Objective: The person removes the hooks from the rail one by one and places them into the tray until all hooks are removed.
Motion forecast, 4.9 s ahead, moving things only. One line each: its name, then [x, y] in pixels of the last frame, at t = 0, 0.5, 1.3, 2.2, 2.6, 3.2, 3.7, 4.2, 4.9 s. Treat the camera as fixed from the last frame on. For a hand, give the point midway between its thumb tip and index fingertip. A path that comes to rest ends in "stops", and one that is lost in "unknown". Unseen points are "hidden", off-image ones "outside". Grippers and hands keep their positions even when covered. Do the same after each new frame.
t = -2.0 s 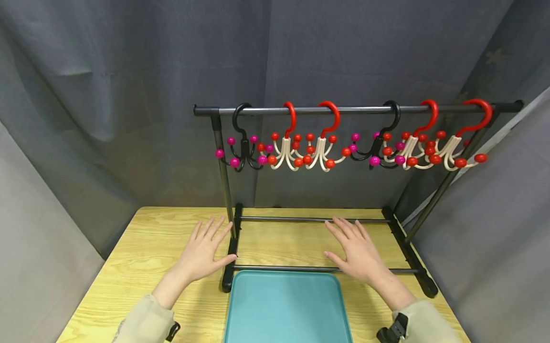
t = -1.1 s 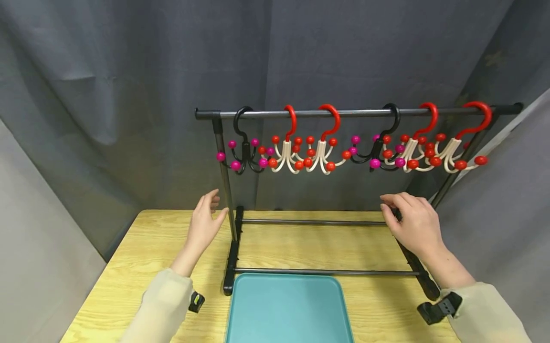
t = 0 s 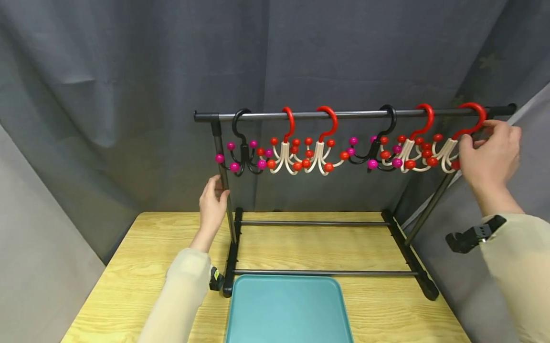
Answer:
red and white multi-prong hook: [448, 149] [447, 148] [469, 133] [432, 186] [391, 219] [355, 255] [333, 280] [324, 291] [323, 292]
right hand: [483, 131] [481, 121] [506, 103] [460, 153] [412, 193] [373, 238] [351, 268] [344, 282] [349, 262]

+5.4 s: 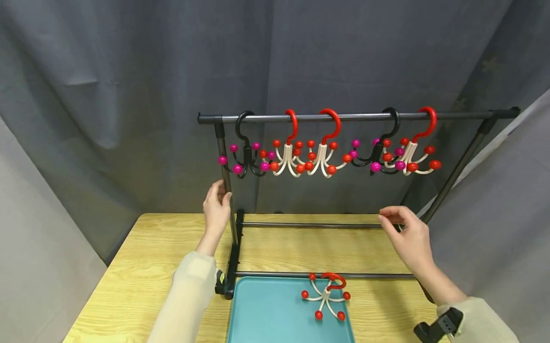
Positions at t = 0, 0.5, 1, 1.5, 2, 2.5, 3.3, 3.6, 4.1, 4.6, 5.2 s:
red and white multi-prong hook: [410, 151] [410, 151] [410, 151] [417, 151] [431, 141] [443, 150] [421, 186] [406, 197] [371, 221] [334, 239] [307, 254]
right hand: [385, 214] [424, 160] [437, 126] [438, 121] [457, 115] [471, 121] [448, 159] [430, 173] [388, 197] [348, 218] [319, 236]

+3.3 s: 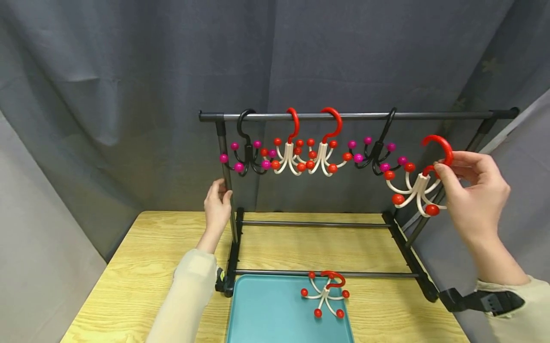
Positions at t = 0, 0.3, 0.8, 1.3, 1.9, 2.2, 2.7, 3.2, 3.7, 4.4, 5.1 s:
red and white multi-prong hook: [420, 185] [406, 195] [371, 219] [335, 237] [307, 251] [300, 261] [295, 274] [292, 282] [293, 289] [297, 292] [298, 293]
right hand: [447, 158] [429, 171] [388, 195] [348, 216] [319, 234] [313, 242] [305, 260] [302, 269] [304, 276] [313, 280] [335, 246]

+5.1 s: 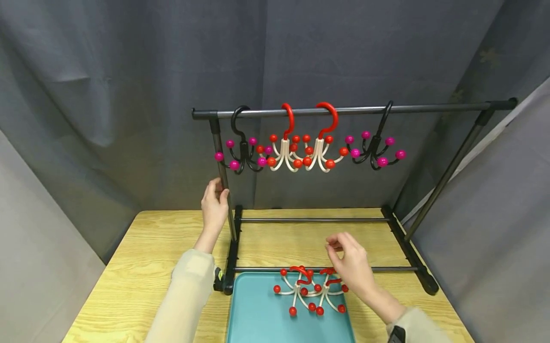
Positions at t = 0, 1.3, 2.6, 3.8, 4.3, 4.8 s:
black hook with pink balls: [374, 145] [375, 144] [387, 144] [396, 165] [366, 204] [331, 229]
right hand: [333, 242] [392, 123] [400, 118] [411, 145] [380, 185] [346, 215]

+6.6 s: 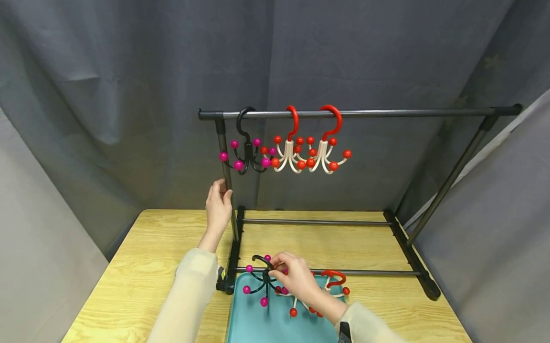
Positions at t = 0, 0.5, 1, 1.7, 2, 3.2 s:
black hook with pink balls: [266, 278] [268, 286] stops
right hand: [277, 267] [276, 277] [281, 273] [299, 228] [317, 201] [346, 123]

